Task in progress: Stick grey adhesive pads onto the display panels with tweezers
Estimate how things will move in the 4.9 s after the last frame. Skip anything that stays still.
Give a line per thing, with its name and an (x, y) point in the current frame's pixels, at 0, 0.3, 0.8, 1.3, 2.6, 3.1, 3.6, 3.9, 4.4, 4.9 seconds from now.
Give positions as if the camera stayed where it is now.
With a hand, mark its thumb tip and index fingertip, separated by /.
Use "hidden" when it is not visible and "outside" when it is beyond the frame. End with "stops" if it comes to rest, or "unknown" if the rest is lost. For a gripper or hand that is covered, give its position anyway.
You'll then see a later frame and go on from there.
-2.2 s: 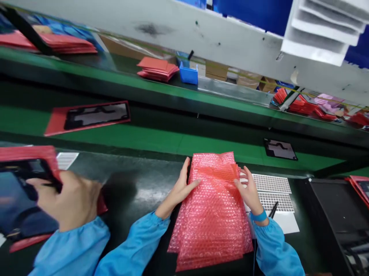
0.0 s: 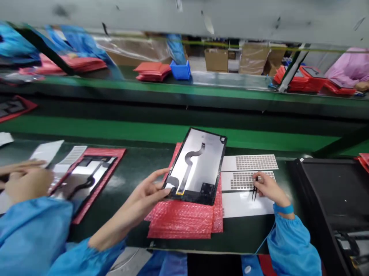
black tweezers: (255, 189) (251, 174) (236, 165) (233, 167) (236, 163) (219, 157) (219, 158) (219, 158) (219, 158) (236, 178)
display panel with flex cable: (196, 166) (191, 180) (192, 175) stops
left hand: (174, 187)/(174, 170) (168, 194)/(167, 184) (223, 202)/(227, 187) (222, 201)/(224, 189) (218, 211)/(221, 200) (208, 195)/(213, 180) (207, 196)/(213, 177) (207, 197)/(213, 178) (208, 194)/(212, 173) (208, 194)/(211, 173)
right hand: (254, 182)/(253, 179) (254, 170)/(250, 169) (241, 168)/(241, 163) (234, 172)/(234, 167) (238, 165)/(238, 169) (222, 160)/(222, 164) (221, 160)/(221, 165) (220, 161)/(221, 165) (220, 160)/(221, 165) (237, 178)/(236, 182)

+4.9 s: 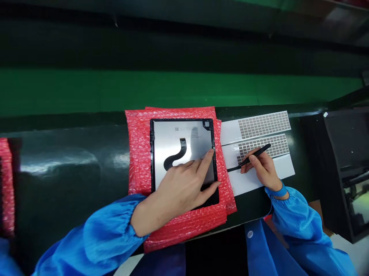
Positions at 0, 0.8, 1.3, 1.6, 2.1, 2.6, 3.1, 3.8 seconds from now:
black tweezers: (254, 156) (258, 175) (257, 173) (256, 173) (259, 161) (179, 134) (179, 131) (205, 130)
left hand: (213, 178)/(211, 150) (234, 221)/(235, 189) (234, 224)/(236, 188) (235, 224)/(237, 188) (240, 247)/(238, 205) (196, 193)/(200, 169) (191, 188)/(199, 168) (156, 158)/(150, 164)
right hand: (251, 154)/(247, 156) (250, 176)/(248, 175) (251, 174)/(249, 174) (250, 174)/(249, 174) (252, 158)/(251, 162) (161, 132)/(172, 138) (164, 131)/(171, 136) (190, 126)/(197, 132)

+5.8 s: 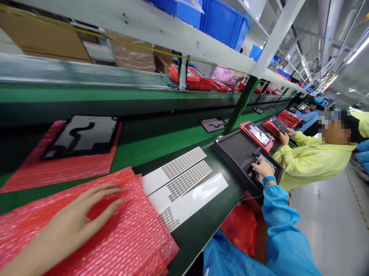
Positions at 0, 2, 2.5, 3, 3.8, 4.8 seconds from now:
black tweezers: (257, 159) (280, 189) (239, 182) (185, 172) (177, 178) (147, 174)
display panel with flex cable: (263, 166) (267, 171) (242, 163) (100, 232) (94, 224) (94, 224)
left hand: (120, 200)/(121, 194) (264, 177)/(258, 167) (227, 179)/(222, 166) outside (175, 235)/(166, 208) (142, 217)/(138, 201)
right hand: (253, 163)/(258, 161) (273, 181)/(274, 188) unknown

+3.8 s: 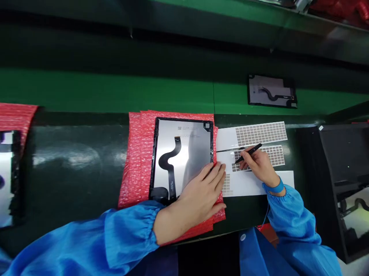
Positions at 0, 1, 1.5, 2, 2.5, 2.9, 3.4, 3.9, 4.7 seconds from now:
black tweezers: (248, 153) (228, 136) (228, 136) (239, 135) (252, 172) (246, 184) (245, 181) (221, 148) (178, 129)
left hand: (226, 205)/(226, 174) (212, 175)/(212, 157) (212, 175)/(211, 153) (213, 174)/(211, 152) (221, 223)/(226, 190) (219, 222)/(225, 190) (219, 221)/(225, 189) (192, 193)/(188, 188) (42, 157)/(84, 152)
right hand: (241, 151)/(241, 157) (224, 132)/(220, 140) (222, 131)/(219, 141) (236, 130)/(231, 138) (243, 172)/(239, 174) (237, 183)/(236, 185) (239, 178)/(237, 182) (211, 142)/(214, 151) (162, 125)/(171, 135)

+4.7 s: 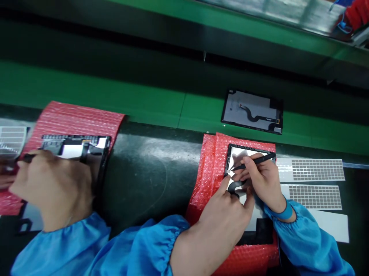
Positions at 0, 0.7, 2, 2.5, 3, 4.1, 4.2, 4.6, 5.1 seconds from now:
black tweezers: (254, 162) (253, 161) (342, 190) (340, 187) (338, 186) (306, 198) (308, 198) (308, 196) (311, 195)
display panel with flex cable: (250, 192) (250, 192) (305, 129) (331, 116) stops
display panel with flex cable: (253, 111) (253, 111) (253, 111) (213, 104) (205, 94) (247, 199) stops
red bubble-wrap bag: (241, 201) (241, 201) (295, 139) (325, 125) stops
left hand: (138, 172)/(163, 168) (209, 201)/(220, 195) (276, 102)/(269, 97) (236, 69)/(227, 66) (177, 53)/(172, 57) (283, 245)/(281, 212) (280, 240)/(277, 207) stops
right hand: (242, 156)/(241, 163) (241, 157)/(239, 163) (350, 186)/(324, 180) (345, 185)/(322, 177) (346, 183)/(322, 175) (303, 195)/(294, 194) (304, 194)/(295, 194) (304, 193)/(296, 193) (309, 191)/(300, 193)

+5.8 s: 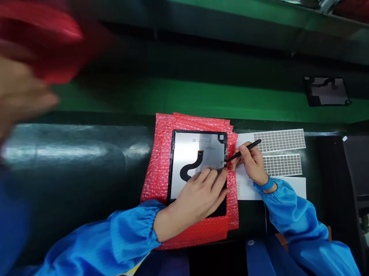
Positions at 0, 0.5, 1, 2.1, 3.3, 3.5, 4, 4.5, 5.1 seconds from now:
black tweezers: (244, 150) (244, 151) (244, 151) (266, 194) (262, 193) (261, 193) (267, 176) (193, 142) (193, 142)
left hand: (225, 187)/(226, 170) (226, 187)/(227, 169) (226, 188)/(227, 170) (236, 229)/(242, 199) (232, 228)/(240, 197) (232, 227)/(240, 197) (225, 233)/(224, 209) (204, 196)/(210, 171) (200, 195)/(211, 174)
right hand: (241, 145)/(238, 152) (239, 146)/(236, 153) (240, 146)/(236, 153) (256, 192)/(255, 193) (253, 191)/(251, 193) (252, 189)/(252, 192) (262, 169)/(257, 175) (181, 137)/(188, 145) (180, 139)/(185, 146)

